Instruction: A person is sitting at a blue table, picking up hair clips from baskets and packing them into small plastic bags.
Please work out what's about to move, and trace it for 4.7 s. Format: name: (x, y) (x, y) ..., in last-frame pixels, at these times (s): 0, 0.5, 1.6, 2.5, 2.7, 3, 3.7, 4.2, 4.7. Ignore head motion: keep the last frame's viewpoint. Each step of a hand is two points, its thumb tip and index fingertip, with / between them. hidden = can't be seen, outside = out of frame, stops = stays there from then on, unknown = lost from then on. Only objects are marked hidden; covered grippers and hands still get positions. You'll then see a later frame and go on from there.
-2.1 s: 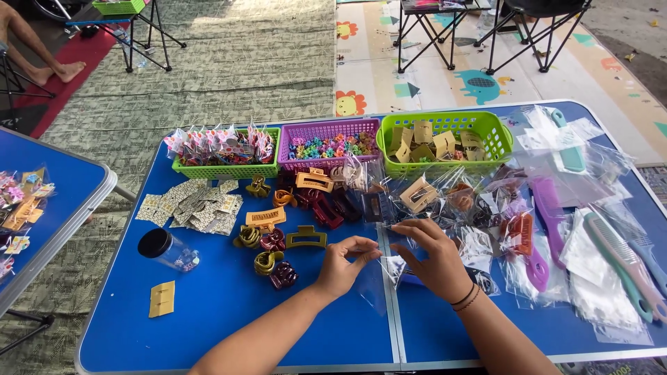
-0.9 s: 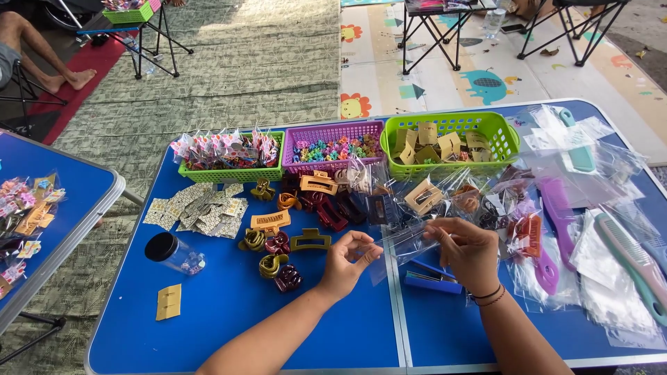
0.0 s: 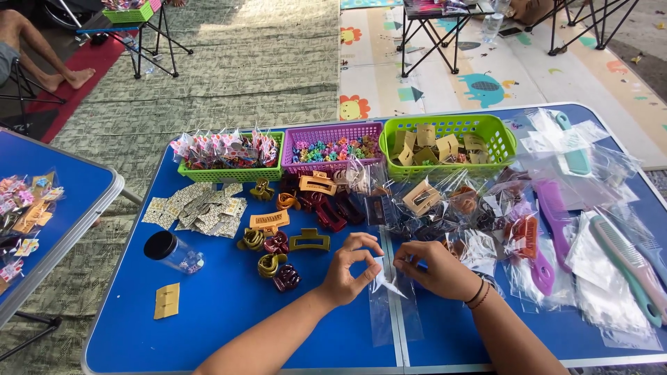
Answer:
dark maroon claw clip: (286, 277) (286, 277) (379, 230) (389, 246) (388, 249) (386, 257) (383, 261) (384, 266) (383, 270)
small clear plastic bag: (394, 302) (402, 299) (390, 303) (375, 293) (384, 292) (385, 290) (382, 286) stops
left hand: (383, 263)/(372, 278) (372, 258)/(375, 242) (380, 257)/(385, 264) (376, 251)/(373, 245) (375, 250)/(372, 240) (374, 248)/(373, 243) (373, 248)/(373, 254) stops
right hand: (400, 264)/(397, 269) (348, 257)/(337, 251) (381, 241)/(369, 217) (385, 253)/(375, 243) (379, 256)/(375, 241) (384, 256)/(381, 246) (385, 252)/(381, 251) (386, 253)/(383, 258) (389, 256)/(381, 253)

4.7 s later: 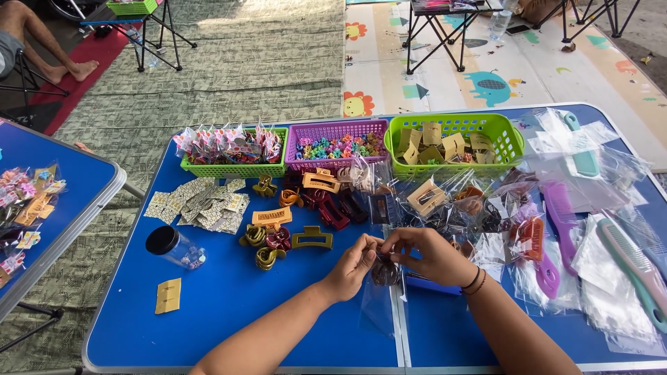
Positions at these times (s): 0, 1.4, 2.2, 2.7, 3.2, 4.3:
dark maroon claw clip: (386, 272) (377, 240) (368, 245) (368, 244) (373, 250) (390, 257)
small clear plastic bag: (382, 290) (390, 235) (387, 242) (382, 236) (380, 240) (386, 247)
left hand: (371, 249)/(372, 260) (368, 243)/(373, 225) (367, 244)/(373, 224) (363, 238)/(369, 224) (369, 243)/(373, 227) (382, 245)/(387, 237)
right hand: (392, 258)/(385, 256) (403, 236)/(405, 232) (384, 263)/(378, 252) (395, 245)/(392, 243) (391, 232)/(391, 233) (399, 235)/(395, 233)

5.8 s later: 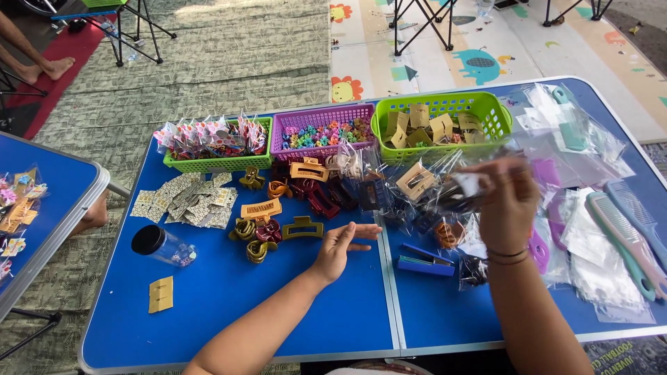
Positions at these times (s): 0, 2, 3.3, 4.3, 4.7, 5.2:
dark maroon claw clip: (454, 193) (388, 186) stops
small clear plastic bag: (452, 190) (388, 184) stops
small clear plastic bag: hidden hidden (578, 229) (351, 237) (374, 258) (364, 220)
teal and pink combs: (624, 242) (611, 211) hidden (622, 245) stops
left hand: (352, 221)/(378, 225) (376, 245)/(385, 244) (376, 245)/(384, 246) (359, 241)/(387, 233) (383, 257)/(381, 249) (352, 227)/(359, 221)
right hand: (501, 156)/(495, 169) (614, 199)/(636, 191) (574, 217)/(581, 215) (370, 258)/(363, 250) (387, 229)/(385, 228) (372, 249)/(376, 224)

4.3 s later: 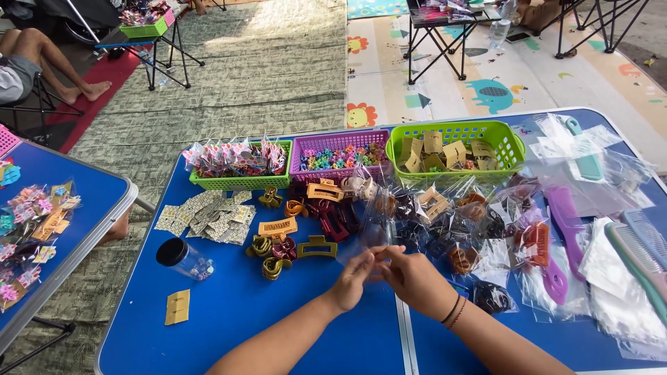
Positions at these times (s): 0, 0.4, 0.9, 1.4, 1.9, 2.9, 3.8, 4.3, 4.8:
small clear plastic bag: (363, 250) (385, 272) (376, 234) (384, 260) (383, 265) (396, 310) (395, 315) (394, 314) (389, 296)
olive rectangular claw clip: (317, 247) (317, 247) (317, 247) (317, 247) (317, 247) (317, 247) (299, 245) (305, 242) (411, 241)
left hand: (371, 255)/(398, 248) (394, 271)/(392, 264) (364, 240)/(370, 235) (380, 249)/(373, 237) (376, 248)/(372, 245) (382, 274)/(379, 279) (380, 257)/(383, 262) (380, 256)/(387, 258) (383, 259)/(387, 265)
right hand: (381, 272)/(375, 264) (399, 244)/(397, 242) (383, 262)/(387, 239) (410, 238)/(400, 245) (410, 235)/(403, 234) (401, 280)/(404, 285) (313, 253)/(310, 246) (317, 250)/(316, 244) (414, 253)/(403, 227)

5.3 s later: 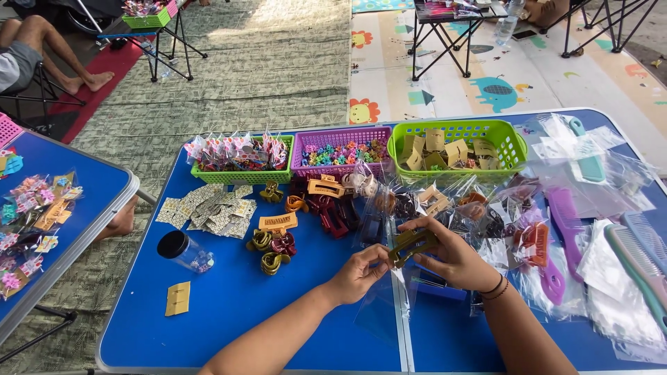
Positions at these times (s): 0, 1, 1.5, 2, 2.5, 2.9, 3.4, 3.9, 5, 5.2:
small clear plastic bag: (386, 299) (381, 303) (380, 304) (374, 306) (374, 292) (376, 287) (380, 283) (383, 286) stops
olive rectangular claw clip: (413, 246) (412, 266) (407, 267) (404, 275) (408, 260) (409, 256) (408, 251) (408, 256) (401, 259) (398, 259)
left hand: (387, 263)/(389, 270) (389, 264)/(393, 269) (387, 264)/(389, 268) (388, 265)/(390, 262) (379, 249)/(385, 232) (390, 263)/(395, 252) (384, 257)/(395, 245) (382, 253)/(395, 253) (390, 263)/(394, 234) (395, 272)/(395, 239)
right hand: (413, 257)/(402, 229) (407, 261)/(397, 257) (403, 254)/(398, 255) (398, 265)/(392, 261) (400, 260)/(398, 248) (405, 256)/(403, 238) (411, 238)/(406, 232) (410, 241)/(402, 232) (404, 248)/(393, 242) (404, 249)/(395, 239)

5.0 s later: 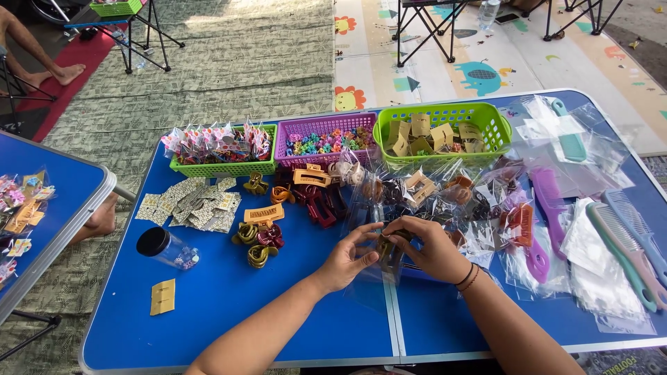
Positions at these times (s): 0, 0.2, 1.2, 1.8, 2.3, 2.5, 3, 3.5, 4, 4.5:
small clear plastic bag: (376, 276) (375, 277) (370, 280) (375, 277) (388, 278) (389, 279) (394, 277) (390, 279) (395, 281) (389, 284)
olive rectangular claw clip: (391, 248) (388, 249) (382, 241) (379, 240) (379, 239) (380, 239) (381, 242) (382, 245) (386, 254) (384, 259)
left hand: (381, 253)/(384, 224) (385, 261)/(385, 229) (370, 241)/(376, 215) (366, 238)/(371, 225) (372, 241)/(373, 227) (375, 247)/(371, 217) (376, 253)/(370, 218) (377, 254)/(372, 218) (379, 258)/(379, 233) (376, 254)/(378, 231)
right hand: (394, 238)/(383, 231) (393, 239)/(384, 228) (389, 234)/(388, 218) (391, 241)/(389, 233) (392, 239)/(391, 225) (394, 242)/(389, 231) (394, 242)/(387, 230) (394, 240)/(390, 240) (394, 239)/(393, 239) (390, 238)/(387, 233)

